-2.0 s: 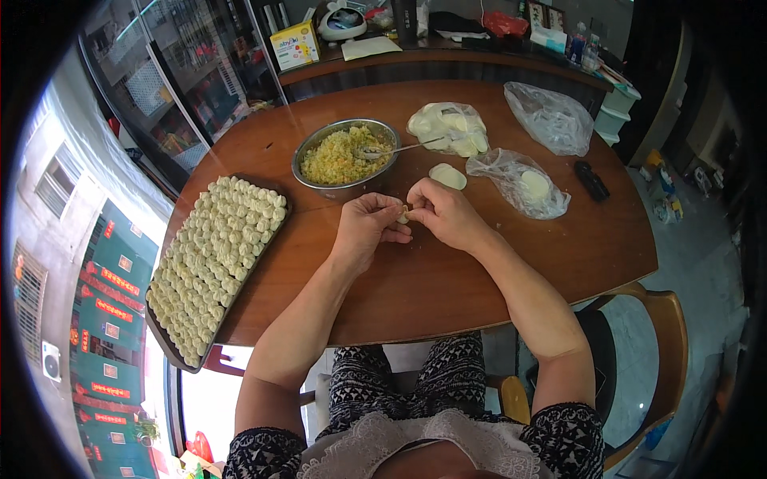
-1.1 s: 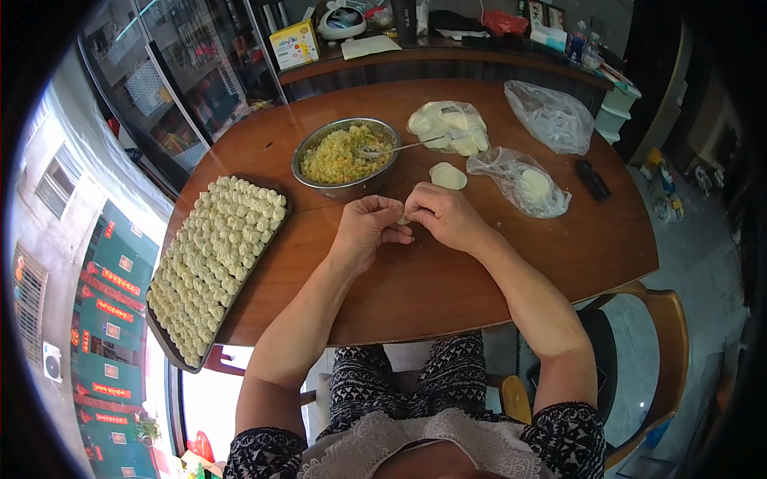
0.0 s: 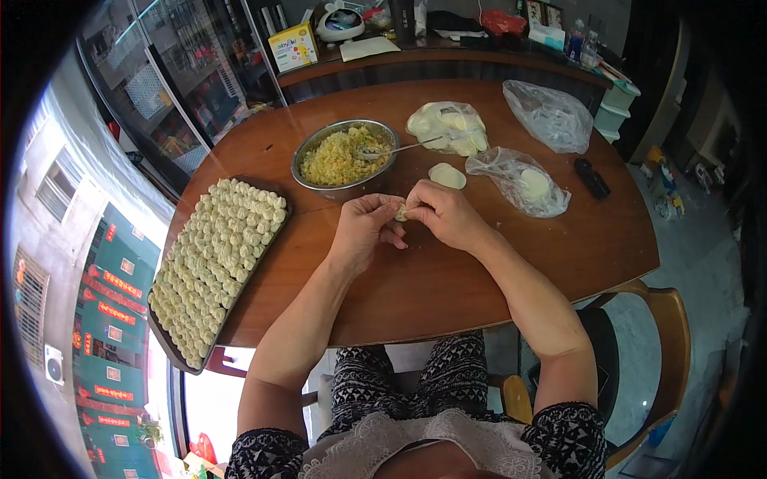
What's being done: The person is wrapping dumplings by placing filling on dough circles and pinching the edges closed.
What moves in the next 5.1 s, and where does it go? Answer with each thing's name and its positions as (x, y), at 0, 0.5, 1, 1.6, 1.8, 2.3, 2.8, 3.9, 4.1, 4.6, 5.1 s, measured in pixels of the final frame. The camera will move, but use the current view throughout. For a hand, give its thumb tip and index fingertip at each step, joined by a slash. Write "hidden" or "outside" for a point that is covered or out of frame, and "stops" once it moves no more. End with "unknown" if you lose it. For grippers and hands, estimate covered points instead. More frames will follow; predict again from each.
small pleated dumpling: (400, 213) (404, 208) (400, 206) (404, 212) (402, 211) (403, 208) (397, 204) (397, 204) (400, 206) (414, 199) (354, 238)
left hand: (397, 201)/(406, 205) (396, 201)/(405, 200) (395, 203)/(403, 196) (402, 212)/(412, 204) (403, 214)/(411, 203) (405, 210)/(411, 200) (397, 201)/(402, 192) (398, 207)/(397, 197) (402, 208)/(400, 198) (415, 201)/(410, 189) (351, 236)/(349, 228)
right hand: (410, 212)/(417, 208) (411, 206)/(417, 205) (413, 205)/(415, 202) (414, 208)/(416, 205) (412, 209)/(416, 199) (407, 205)/(414, 191) (413, 201)/(410, 199) (420, 195)/(413, 192) (423, 193)/(417, 193) (430, 184)/(427, 186) (429, 185)/(426, 187)

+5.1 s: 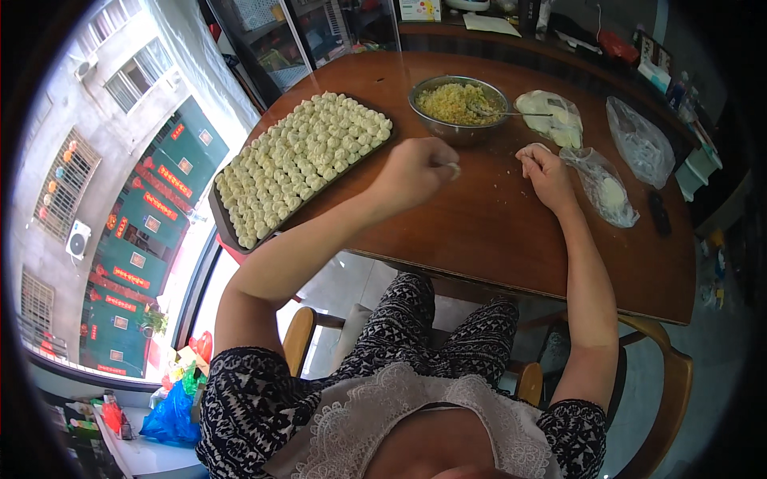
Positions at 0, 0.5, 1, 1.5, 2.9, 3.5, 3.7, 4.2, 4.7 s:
left hand: (452, 168)/(451, 161) (302, 142)/(300, 138) (302, 151)/(299, 151) (300, 143)/(299, 144) (501, 177)/(506, 172) (494, 169)/(497, 165) (495, 171)/(498, 168) stops
right hand: (526, 155)/(522, 157) (523, 157)/(520, 160) (524, 158)/(522, 162) (520, 158)/(518, 161) (524, 160)/(521, 162) (554, 143)/(551, 145) (558, 147)/(558, 150) (543, 164)/(551, 160) (544, 161)/(551, 161)

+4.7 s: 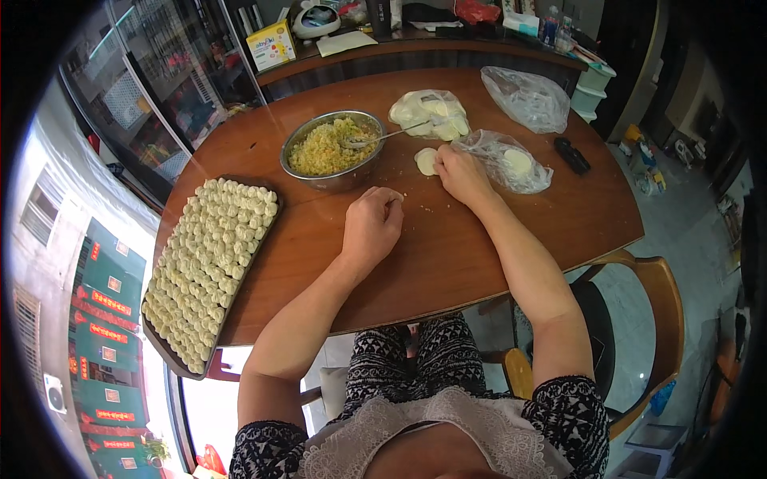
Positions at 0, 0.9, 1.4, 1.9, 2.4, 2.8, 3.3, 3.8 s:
round dough wrapper: (428, 160) (429, 160) (428, 161) (398, 192) (393, 194) (393, 196) (384, 187) (394, 191)
round dough wrapper: hidden hidden hidden hidden hidden (397, 195) (427, 157) (426, 164)
left hand: (396, 201)/(397, 198) (396, 200)/(397, 198) (394, 200)/(397, 202) (398, 199)/(398, 198) (391, 198)/(394, 199) (391, 195)/(394, 198) (372, 185)/(381, 182) (379, 188)/(389, 183)
right hand: (438, 164)/(444, 160) (440, 163)/(447, 161) (441, 156)/(443, 162) (408, 181)/(411, 190) (398, 191)/(401, 194) (400, 191)/(401, 194) (439, 145)/(436, 153) (424, 165)/(422, 162)

